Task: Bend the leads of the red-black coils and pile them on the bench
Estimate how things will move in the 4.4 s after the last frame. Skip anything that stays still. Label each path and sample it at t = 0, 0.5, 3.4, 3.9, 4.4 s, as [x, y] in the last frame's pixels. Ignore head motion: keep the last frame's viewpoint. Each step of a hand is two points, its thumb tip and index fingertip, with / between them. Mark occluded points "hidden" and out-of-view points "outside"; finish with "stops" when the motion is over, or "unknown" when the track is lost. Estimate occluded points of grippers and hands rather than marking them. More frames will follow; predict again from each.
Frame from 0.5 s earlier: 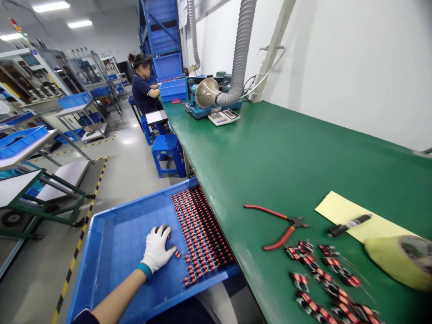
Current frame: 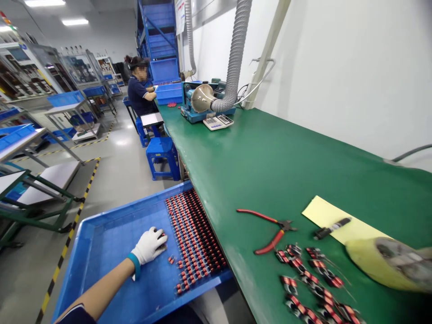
bunch of red-black coils: [162, 238] [163, 228] hidden hidden hidden
bunch of red-black coils: hidden hidden [173, 253] [174, 249] [163, 230]
left hand: [166, 246]/[165, 240] [164, 216]/[169, 212] [178, 265]/[177, 250] [180, 260]/[178, 249] [170, 226]/[169, 230]

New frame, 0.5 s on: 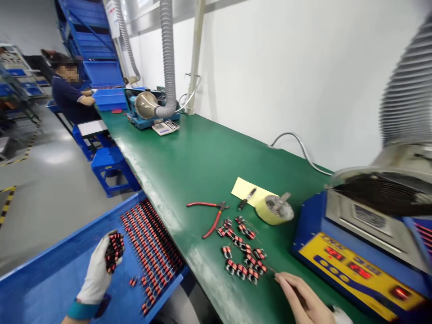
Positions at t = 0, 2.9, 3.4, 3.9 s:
bunch of red-black coils: hidden [135, 272] [135, 267] [117, 252]
left hand: [113, 236]/[122, 229] [142, 282]/[139, 266] [143, 276]/[141, 265] [125, 244]/[126, 249]

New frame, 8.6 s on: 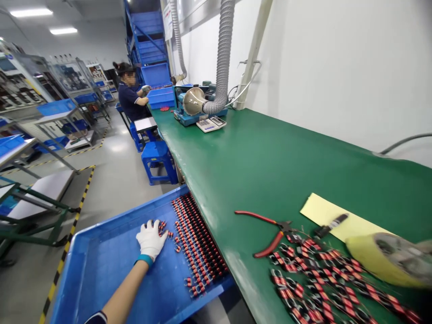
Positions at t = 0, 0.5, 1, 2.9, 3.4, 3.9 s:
bunch of red-black coils: [161, 228] [159, 231] [207, 254] hidden hidden hidden
bunch of red-black coils: hidden hidden hidden [176, 249] [173, 243] [170, 226]
left hand: [164, 230]/[158, 222] [162, 232]/[160, 227] [213, 258]/[214, 252] [182, 253]/[178, 240] [178, 245]/[175, 241] [173, 210]/[173, 209]

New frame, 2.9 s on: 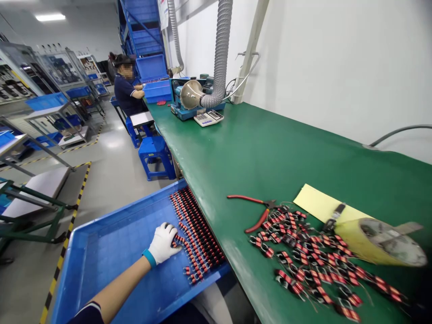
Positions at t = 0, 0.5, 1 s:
bunch of red-black coils: [175, 240] [172, 234] [169, 218]
left hand: [182, 243]/[178, 232] [177, 237]/[175, 233] [172, 203]/[172, 202]

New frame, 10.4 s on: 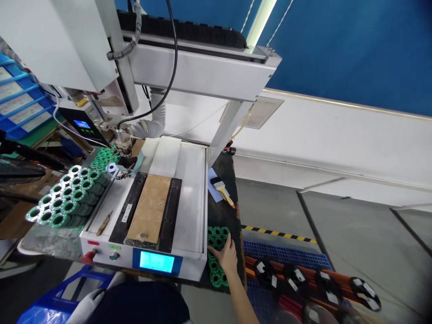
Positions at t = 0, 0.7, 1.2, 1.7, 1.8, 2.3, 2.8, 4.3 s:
green circuit board panel with round holes: [218, 255] hidden hidden hidden hidden hidden hidden [191, 232]
green circuit board panel with round holes: [64, 195] [64, 195] [70, 195] [52, 196] [45, 190] [151, 204] [152, 207] [149, 211]
left hand: [110, 283]/[106, 291] [26, 226]/[23, 223] [58, 196]/[52, 193] [33, 192]/[32, 193] [29, 197]/[33, 198] [130, 243]/[135, 213] [144, 239]/[141, 210] [148, 238]/[143, 210]

